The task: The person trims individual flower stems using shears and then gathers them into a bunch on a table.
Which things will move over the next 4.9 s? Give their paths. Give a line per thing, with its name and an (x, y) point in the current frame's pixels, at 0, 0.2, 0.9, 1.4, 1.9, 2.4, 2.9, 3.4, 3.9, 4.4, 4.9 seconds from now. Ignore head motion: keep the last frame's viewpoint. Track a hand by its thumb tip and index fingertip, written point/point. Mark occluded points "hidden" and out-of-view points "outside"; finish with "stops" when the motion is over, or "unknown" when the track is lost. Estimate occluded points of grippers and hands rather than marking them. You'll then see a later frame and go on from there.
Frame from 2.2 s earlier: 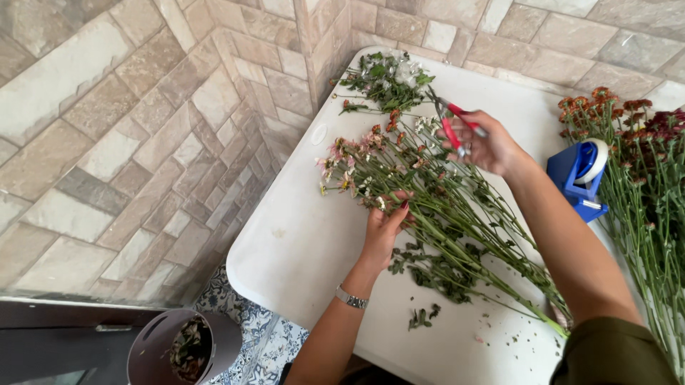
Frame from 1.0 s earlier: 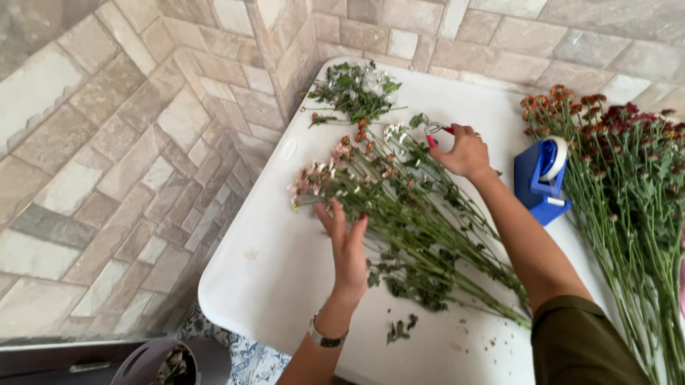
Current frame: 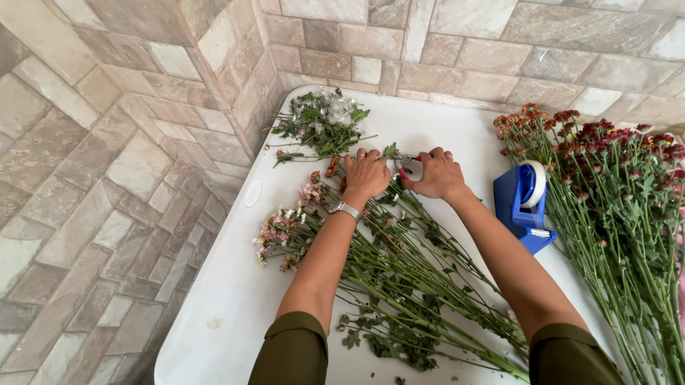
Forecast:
red-handled pruning shears: (405, 161) (407, 163) (477, 228) (469, 336) (503, 377) (555, 383) (556, 379) (538, 376) (497, 358) (474, 380) outside
red and white checkered cloth: (552, 315) (552, 315) (552, 315) (552, 315) (543, 326) (600, 333) (567, 357) (595, 313) (541, 301) (553, 310) (553, 310)
left hand: (386, 167)/(385, 162) (381, 168)/(378, 168) (458, 251)/(461, 253) (473, 331)/(470, 330) (509, 381)/(507, 382) outside (562, 378)/(565, 380) (544, 384)/outside (493, 363)/(504, 367) (464, 377)/(475, 361) (383, 332)/(415, 316)
right hand: (400, 182)/(421, 157) (401, 179)/(426, 157) (533, 248)/(459, 239) outside/(494, 374) (541, 315)/(555, 299) (618, 344)/(639, 335) (586, 376)/(589, 360) (615, 316)/(640, 318) (542, 321)/(549, 312) outside/(484, 349) outside

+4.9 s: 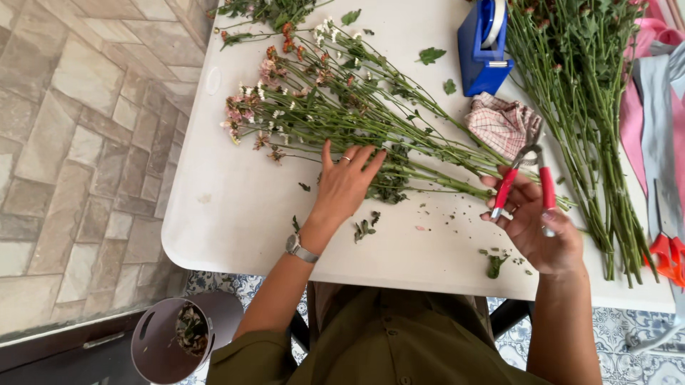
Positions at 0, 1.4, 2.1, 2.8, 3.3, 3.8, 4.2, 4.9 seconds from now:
red-handled pruning shears: (528, 171) (524, 167) (504, 189) (405, 163) (384, 150) (399, 149) (388, 160) (392, 162)
left hand: (355, 176)/(381, 153) (249, 152)/(227, 135) (331, 118)/(328, 107) (340, 138)/(329, 115) (332, 128)/(329, 118) (331, 127)/(311, 114) (334, 125)/(320, 120) (334, 125)/(328, 122)
right hand: (543, 218)/(505, 173) (533, 201)/(503, 166) (484, 226)/(505, 181) (408, 219)/(421, 149) (393, 209)/(403, 134) (409, 205)/(418, 134) (400, 215)/(409, 146) (408, 209)/(409, 149)

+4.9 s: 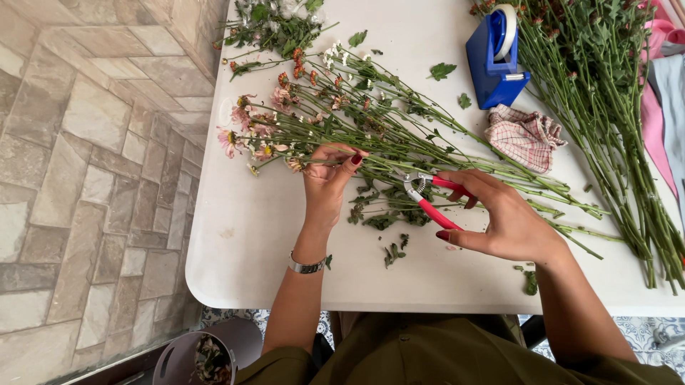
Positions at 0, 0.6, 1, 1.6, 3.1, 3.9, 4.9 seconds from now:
red-handled pruning shears: (424, 189) (422, 192) (420, 193) (422, 193) (427, 215) (449, 197) (510, 204)
bunch of pink and white flower stems: (383, 153) (384, 156) (384, 157) (382, 158) (388, 156) (392, 162) (400, 166)
left hand: (360, 155)/(354, 152) (360, 161)/(355, 157) (361, 163)/(356, 159) (360, 164)/(355, 160) (346, 150)/(344, 149) (381, 183)/(387, 168) (410, 168)/(418, 165)
right hand: (445, 237)/(440, 175) (449, 234)/(440, 180) (444, 229)/(436, 185) (450, 227)/(436, 183) (445, 256)/(442, 202) (468, 248)/(462, 183) (516, 257)/(526, 189)

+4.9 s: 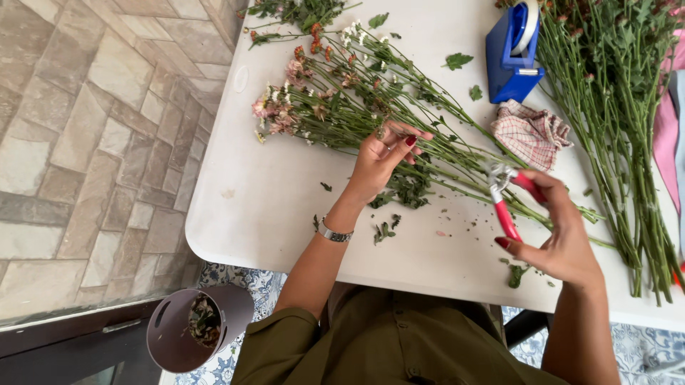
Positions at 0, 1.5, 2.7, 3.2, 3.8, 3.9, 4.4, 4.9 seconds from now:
red-handled pruning shears: (505, 187) (466, 197) (608, 213) (571, 243) (601, 220) (599, 218) (591, 219) (588, 225)
bunch of pink and white flower stems: (401, 139) (417, 139) (404, 142) (411, 137) (417, 134) (416, 133) (408, 129) (412, 126)
left hand: (411, 142)/(419, 140) (394, 131)/(399, 129) (478, 182)/(500, 183) (489, 158)/(516, 157) (496, 158)/(510, 149) (493, 157)/(510, 151) (484, 164)/(507, 158) (482, 163)/(504, 161)
right hand: (504, 240)/(524, 174) (468, 243)/(476, 189) (607, 254)/(608, 197) (562, 291)/(569, 232) (566, 265)/(642, 219) (569, 262)/(645, 221) (573, 266)/(635, 215) (590, 270)/(629, 217)

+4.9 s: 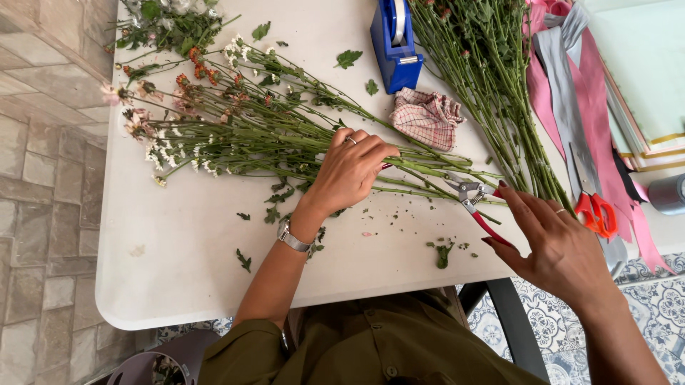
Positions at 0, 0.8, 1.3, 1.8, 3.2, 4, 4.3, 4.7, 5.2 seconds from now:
red-handled pruning shears: (476, 199) (447, 203) (441, 200) (457, 189) (472, 170) (415, 194) (386, 190) (404, 178) (415, 168)
bunch of pink and white flower stems: (300, 139) (275, 143) (275, 143) (288, 157) (298, 167) (281, 155) (281, 159) (280, 159) (285, 151)
left hand: (377, 160)/(394, 155) (358, 171)/(371, 168) (353, 171)/(367, 170) (353, 171)/(363, 166) (275, 173)/(268, 175) (299, 170)/(299, 158) (297, 172)/(298, 161) (286, 170)/(286, 148) (259, 166)/(259, 164)
right hand: (488, 239)/(504, 186) (466, 240)/(465, 194) (462, 236)/(459, 192) (468, 237)/(474, 176) (474, 219)/(466, 171) (426, 235)/(412, 189) (394, 224)/(386, 183) (405, 211)/(402, 176) (415, 192)/(414, 170)

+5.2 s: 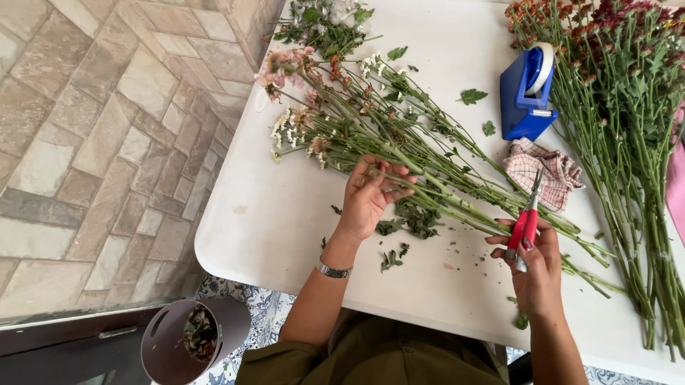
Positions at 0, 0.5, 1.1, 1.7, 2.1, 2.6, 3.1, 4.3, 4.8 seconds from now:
red-handled pruning shears: (527, 219) (517, 215) (439, 198) (432, 198) (432, 197) (429, 197) (448, 199) (514, 207) (492, 218)
bunch of pink and white flower stems: (407, 166) (410, 165) (405, 170) (405, 168) (404, 168) (405, 168) (404, 168) (413, 154) (412, 157)
left hand: (384, 172)/(385, 170) (392, 174)/(399, 168) (391, 172)/(388, 167) (390, 172)/(388, 168) (389, 172)/(390, 167) (389, 173)/(391, 169) (386, 172)/(388, 168) (368, 169)/(361, 146) (373, 167)/(372, 139)
right hand: (521, 242)/(523, 221) (515, 246)/(516, 213) (447, 243)/(459, 187) (446, 236)/(449, 191) (449, 229)/(444, 192) (445, 225)/(439, 192) (465, 232)/(461, 189) (502, 242)/(516, 195) (472, 255)/(499, 205)

